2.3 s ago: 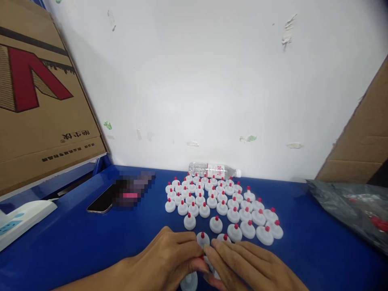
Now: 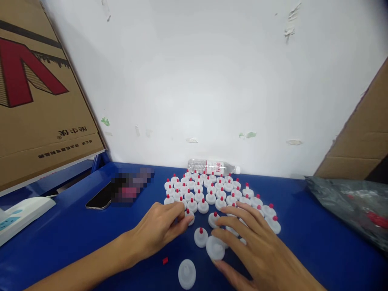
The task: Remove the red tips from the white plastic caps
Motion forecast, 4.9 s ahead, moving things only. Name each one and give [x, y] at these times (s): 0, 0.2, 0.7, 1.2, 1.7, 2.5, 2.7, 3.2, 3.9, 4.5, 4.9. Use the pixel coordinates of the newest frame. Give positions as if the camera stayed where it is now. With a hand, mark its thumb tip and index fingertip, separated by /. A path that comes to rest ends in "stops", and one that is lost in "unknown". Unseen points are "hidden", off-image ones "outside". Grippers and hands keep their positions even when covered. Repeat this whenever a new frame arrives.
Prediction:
white plastic nozzle cap: [215, 247] [217, 243] [215, 245] [216, 247] [205, 262] [217, 245] [219, 249] [216, 262] [224, 259] [217, 272] [218, 262]
small red tip: hidden hidden hidden hidden hidden [200, 233] [201, 239] [200, 251] [215, 258] [219, 265] [221, 256]
small red tip: [165, 260] [165, 260] [165, 260] [165, 260] hidden hidden hidden hidden hidden hidden [186, 259]
left hand: [189, 216]/[179, 226] [194, 226]/[180, 230] [199, 257]/[197, 236] [199, 251]/[191, 241] [195, 224]/[199, 220] [198, 238]/[210, 221] [201, 243]/[202, 248] [204, 255]/[197, 270] [168, 263]/[161, 259] [166, 253]/[182, 253] [191, 273]/[193, 272]
right hand: [215, 250]/[212, 233] [220, 249]/[214, 232] [217, 253]/[209, 235] [218, 252]/[207, 232] [205, 269]/[197, 240] [222, 250]/[212, 230] [225, 253]/[216, 239] [219, 272]/[212, 253] [219, 255]/[214, 258] [215, 262]/[214, 264] [219, 251]/[202, 238]

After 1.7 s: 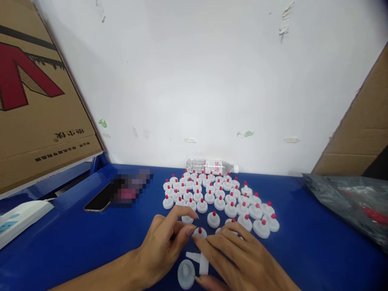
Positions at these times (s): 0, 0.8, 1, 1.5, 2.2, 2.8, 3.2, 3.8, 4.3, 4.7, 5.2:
white plastic nozzle cap: [202, 262] [214, 245] [217, 249] [213, 261] [221, 258] [215, 271] [216, 261] [216, 258] [216, 258] hidden hidden
white plastic nozzle cap: [186, 274] [186, 274] [186, 274] [186, 274] [186, 274] [186, 274] [186, 274] [186, 274] [188, 276] [189, 275] [192, 268]
small red tip: hidden [198, 233] [199, 239] [198, 251] [213, 257] [217, 265] [219, 255] hidden hidden hidden hidden
left hand: [193, 225]/[197, 220] [195, 239]/[207, 220] [198, 243]/[201, 247] [202, 255]/[195, 270] [166, 264]/[160, 261] [164, 254]/[181, 253] [189, 273]/[191, 272] [183, 270]/[194, 271] [179, 276]/[188, 282] [176, 275]/[187, 280] [180, 270]/[190, 271]
right hand: [203, 269]/[195, 240] [219, 249]/[209, 230] [222, 252]/[213, 239] [216, 272]/[209, 252] [217, 254]/[212, 257] [213, 262]/[213, 264] [217, 251]/[200, 238] [221, 249]/[201, 239] [218, 252]/[202, 242] [218, 254]/[207, 251] [218, 255]/[206, 253]

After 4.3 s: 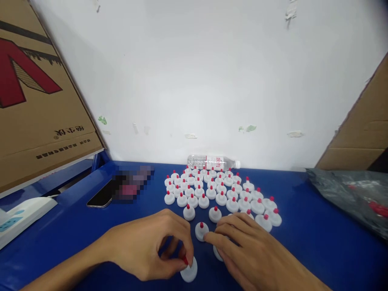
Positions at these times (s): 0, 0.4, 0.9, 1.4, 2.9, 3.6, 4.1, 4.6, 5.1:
white plastic nozzle cap: [189, 270] [191, 269] [193, 262] [194, 256] [217, 245] stops
white plastic nozzle cap: hidden hidden hidden hidden [247, 251] [223, 254] [219, 251] [215, 245] [204, 253]
small red tip: [186, 260] [187, 259] [190, 253] [191, 248] [219, 239] stops
left hand: [180, 270]/[190, 276] [178, 269]/[189, 273] [182, 263]/[192, 265] [188, 255]/[193, 258] [203, 266]/[208, 262] [196, 266]/[211, 260] [194, 248]/[205, 245] [199, 257]/[210, 261] [209, 273]/[212, 228]
right hand: [220, 246]/[203, 237] [219, 249]/[208, 246] [219, 249]/[207, 248] [216, 247]/[208, 247] [232, 251]/[237, 247] [218, 265]/[215, 246] [219, 259]/[214, 243] [218, 261]/[207, 235] [206, 284]/[195, 238]

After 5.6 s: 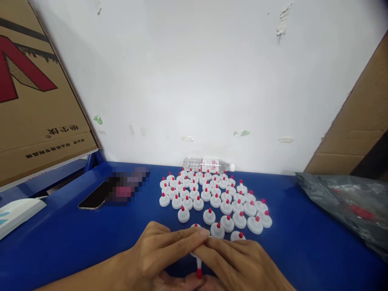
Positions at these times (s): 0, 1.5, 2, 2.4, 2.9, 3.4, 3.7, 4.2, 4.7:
white plastic nozzle cap: [198, 255] [204, 281] [201, 280] [194, 280] [189, 271] [193, 246] [194, 240] [190, 259] [190, 259]
left hand: [200, 269]/[207, 233] [193, 280]/[191, 276] [188, 277]/[175, 288] [183, 271]/[170, 287] [177, 269]/[175, 273] [188, 243]/[183, 252] [191, 236]/[188, 241] [184, 222]/[188, 222] [176, 191]/[172, 176]

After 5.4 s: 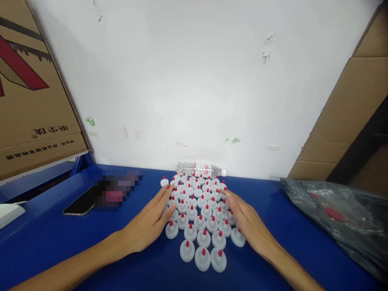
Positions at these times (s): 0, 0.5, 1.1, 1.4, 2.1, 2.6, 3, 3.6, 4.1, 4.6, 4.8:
cluster of white caps with red tips: [200, 209] [198, 208] [198, 209] [198, 208] [197, 212] [197, 214] [197, 214] [197, 214] [198, 215] [199, 219] [198, 219]
left hand: [175, 205]/[172, 186] [167, 189]/[166, 173] [167, 189]/[172, 179] [169, 193]/[175, 182] [165, 193]/[176, 181] [166, 192]/[176, 181] [165, 192]/[176, 182] [168, 192]/[177, 184] [170, 196]/[178, 186] stops
right hand: [229, 195]/[218, 190] [229, 195]/[218, 193] [230, 195]/[219, 196] [230, 194]/[219, 196] [225, 198]/[214, 195] [226, 198]/[215, 194] [227, 199]/[215, 194] [228, 199]/[216, 194] [228, 198]/[216, 195] stops

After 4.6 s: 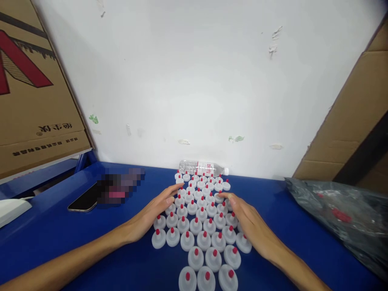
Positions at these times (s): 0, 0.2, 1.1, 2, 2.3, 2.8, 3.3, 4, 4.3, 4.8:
white plastic nozzle cap: hidden hidden hidden hidden hidden hidden hidden [157, 206] [158, 190] [186, 229]
cluster of white caps with red tips: [201, 217] [200, 218] [201, 218] [201, 217] [201, 217] [207, 199] [209, 193] [211, 197] stops
left hand: [173, 195]/[182, 183] [173, 196]/[183, 185] [175, 198]/[185, 186] [168, 190]/[176, 186] [157, 182]/[167, 181] [155, 183]/[168, 182] [159, 191]/[164, 188] [158, 197]/[164, 193] [156, 182]/[160, 180] [178, 222]/[185, 222]
right hand: [231, 198]/[218, 196] [231, 197]/[218, 197] [230, 198]/[217, 196] [261, 200]/[243, 215] unknown

